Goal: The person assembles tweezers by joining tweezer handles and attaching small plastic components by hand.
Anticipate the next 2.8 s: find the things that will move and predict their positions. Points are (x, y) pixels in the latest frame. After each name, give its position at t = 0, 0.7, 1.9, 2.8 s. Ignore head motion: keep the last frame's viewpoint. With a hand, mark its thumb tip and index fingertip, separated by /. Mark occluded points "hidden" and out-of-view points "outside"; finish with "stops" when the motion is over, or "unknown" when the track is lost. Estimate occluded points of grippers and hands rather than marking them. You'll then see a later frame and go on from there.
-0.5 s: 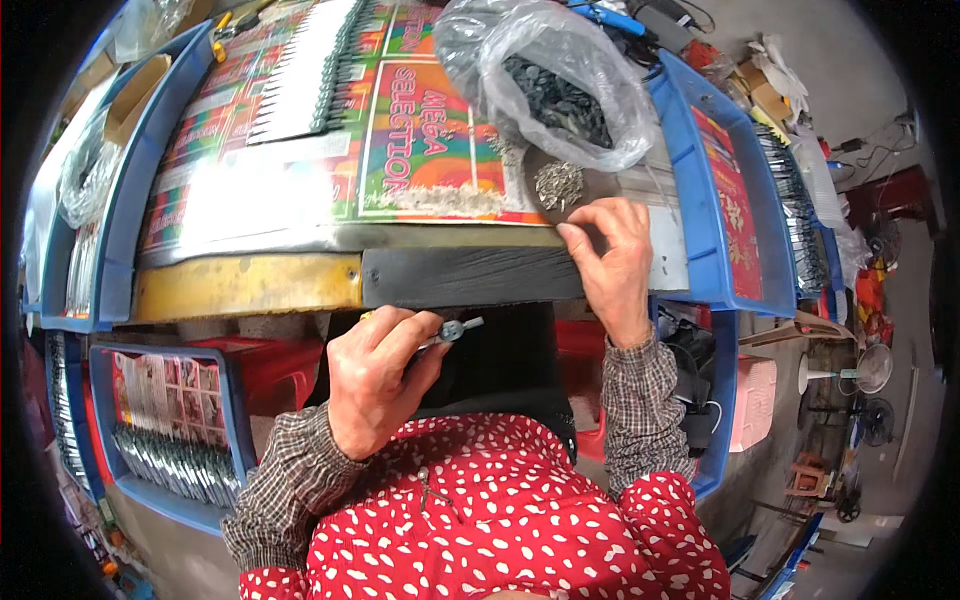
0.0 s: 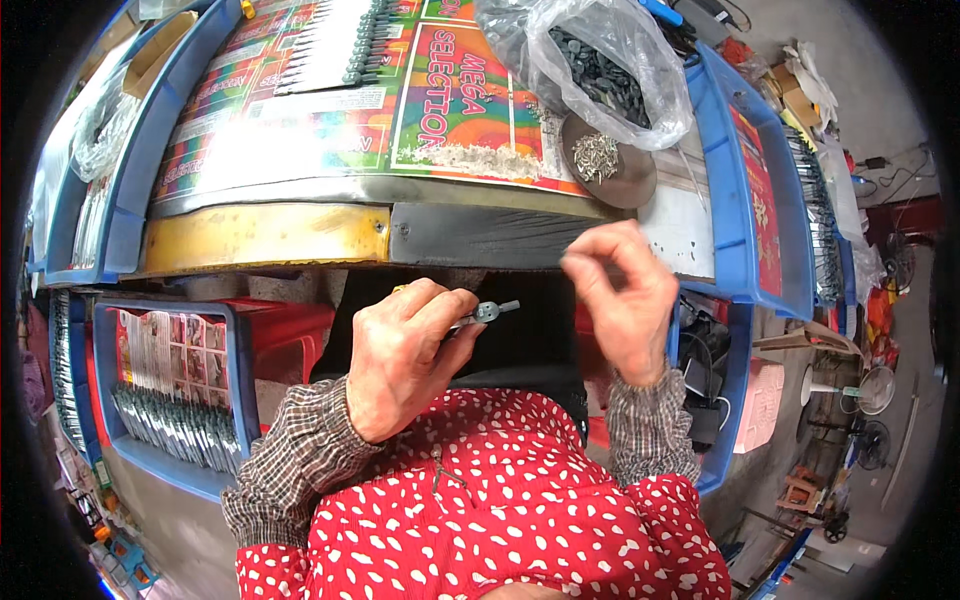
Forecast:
left hand: (467, 331)/(467, 305) (480, 346)/(484, 321) (476, 334)/(486, 313) (453, 313)/(460, 291)
right hand: (568, 259)/(576, 251) (503, 319)/(511, 310) (499, 329)/(507, 311) (588, 207)/(598, 176)

